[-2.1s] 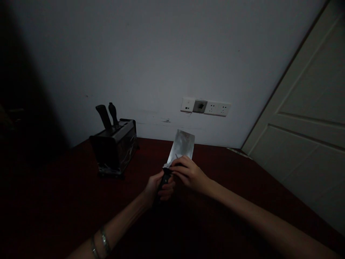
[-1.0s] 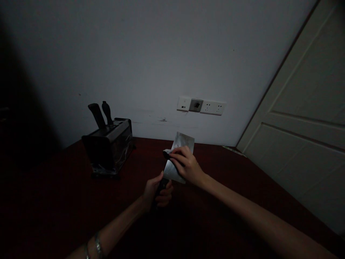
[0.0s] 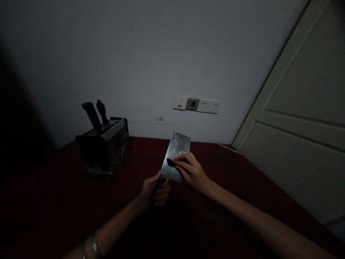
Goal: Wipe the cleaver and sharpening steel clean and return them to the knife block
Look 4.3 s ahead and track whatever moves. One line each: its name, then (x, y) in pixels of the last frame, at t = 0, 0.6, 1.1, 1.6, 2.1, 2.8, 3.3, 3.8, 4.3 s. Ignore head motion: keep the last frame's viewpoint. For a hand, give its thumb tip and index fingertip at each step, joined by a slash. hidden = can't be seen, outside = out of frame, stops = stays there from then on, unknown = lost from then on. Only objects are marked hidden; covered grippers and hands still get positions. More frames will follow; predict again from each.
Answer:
steel cleaver with black handle: (173, 164) (174, 160) (173, 160) (174, 160) (176, 170) (177, 170) (178, 169) (177, 169) (175, 165)
black and white wiping cloth: (175, 165) (174, 176) (172, 176) (170, 174) (177, 151) (181, 145) (185, 141) (188, 143) (184, 152)
right hand: (179, 165)/(173, 160) (180, 179)/(172, 174) (177, 176)/(169, 171) (174, 174)/(166, 172) (179, 155)/(172, 152) (180, 144)/(176, 140) (184, 140)/(180, 136) (190, 144)/(185, 140) (186, 159)/(180, 154)

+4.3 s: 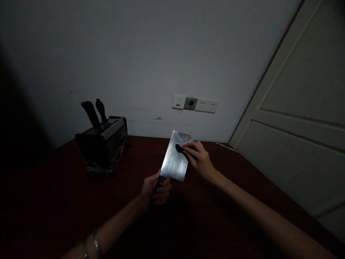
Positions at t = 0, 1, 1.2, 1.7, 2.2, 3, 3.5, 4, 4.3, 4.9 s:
steel cleaver with black handle: (174, 162) (176, 166) (178, 167) (177, 166) (176, 167) (171, 157) (173, 158) (175, 165) (177, 166) (167, 153)
black and white wiping cloth: (183, 150) (173, 153) (181, 142) (181, 139) (184, 140) (173, 173) (171, 170) (174, 156) (186, 140) (183, 169)
left hand: (164, 170)/(164, 185) (165, 171)/(167, 186) (167, 172)/(167, 188) (166, 172)/(166, 188) (165, 172)/(167, 188) (162, 167)/(163, 181) (164, 170)/(165, 183) (165, 171)/(167, 186) (166, 172)/(167, 187) (157, 161)/(159, 174)
right hand: (185, 156)/(179, 151) (177, 157)/(170, 152) (181, 144)/(176, 140) (181, 138)/(177, 134) (187, 138)/(182, 135) (178, 173)/(170, 168) (173, 169)/(165, 167) (174, 157)/(169, 154) (186, 135)/(183, 133) (180, 168)/(178, 161)

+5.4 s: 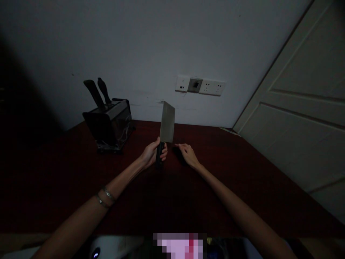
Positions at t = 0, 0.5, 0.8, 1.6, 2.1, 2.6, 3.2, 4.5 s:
steel cleaver with black handle: (167, 130) (159, 119) (165, 118) (171, 121) (183, 118) (183, 120) (176, 131) (176, 128)
black and white wiping cloth: (178, 152) (184, 154) (190, 153) (190, 153) (190, 153) (187, 139) (184, 116) (190, 119)
left hand: (161, 138)/(166, 147) (165, 129)/(167, 134) (170, 129)/(171, 135) (171, 131)/(178, 140) (177, 155)/(183, 154) unknown
right hand: (180, 146)/(175, 146) (178, 137)/(174, 144) (173, 132)/(165, 140) (180, 130)/(174, 145) (192, 128)/(189, 141) (192, 131)/(190, 144) (185, 138)/(184, 151) (184, 141)/(183, 153)

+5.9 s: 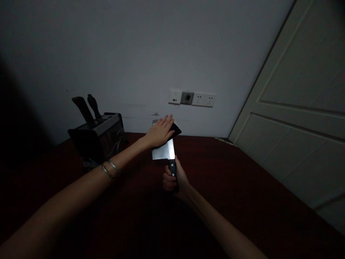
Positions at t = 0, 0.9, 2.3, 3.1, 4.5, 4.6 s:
steel cleaver with black handle: (165, 147) (166, 147) (166, 149) (171, 143) (175, 138) (174, 140)
black and white wiping cloth: (170, 131) (167, 131) (172, 131) (180, 144) (174, 141) (175, 143)
left hand: (174, 133)/(175, 121) (171, 133)/(172, 120) (176, 133)/(176, 121) (182, 146)/(186, 132) (176, 147)/(181, 132) (177, 151)/(183, 135)
right hand: (174, 158)/(173, 174) (176, 157)/(174, 175) (175, 159)/(174, 176) (179, 156)/(177, 171) (184, 150)/(182, 167) (183, 151)/(182, 168)

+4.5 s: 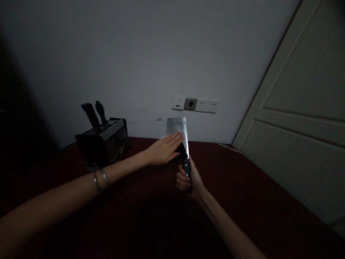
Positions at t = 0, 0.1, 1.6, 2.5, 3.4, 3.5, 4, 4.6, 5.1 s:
black and white wiping cloth: (177, 148) (178, 150) (180, 148) (181, 149) (155, 119) (159, 121) (179, 149) stops
left hand: (179, 154)/(185, 139) (180, 158)/(186, 142) (183, 158)/(187, 140) (182, 160)/(190, 145) (158, 117)/(156, 110) (161, 120)/(160, 111) (178, 154)/(188, 147) (180, 156)/(189, 147) (181, 152)/(187, 145)
right hand: (188, 157)/(186, 175) (187, 158)/(185, 176) (183, 160)/(181, 177) (183, 161)/(182, 177) (181, 158)/(178, 165) (179, 159)/(180, 167) (177, 161)/(183, 165) (176, 163)/(183, 166) (174, 165)/(179, 169)

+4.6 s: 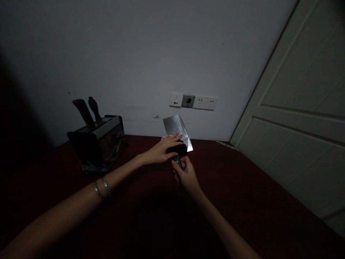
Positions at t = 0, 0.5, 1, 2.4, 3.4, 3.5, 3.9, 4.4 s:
steel cleaver with black handle: (178, 140) (175, 144) (180, 141) (161, 141) (83, 69) (82, 72) (84, 83) (84, 88)
black and white wiping cloth: (176, 147) (177, 145) (158, 144) (163, 180) stops
left hand: (176, 154)/(186, 144) (178, 150)/(184, 142) (158, 148)/(161, 140) (163, 161)/(173, 152) outside/(70, 1) (63, 6)/(72, 9) (71, 27)/(79, 29) (75, 38)/(81, 37)
right hand: (173, 161)/(180, 164) (170, 163)/(176, 167) (173, 159)/(178, 165) (165, 139)/(159, 148) (145, 171)/(133, 192) (142, 174)/(133, 196) (141, 179)/(137, 196) (143, 178)/(138, 197)

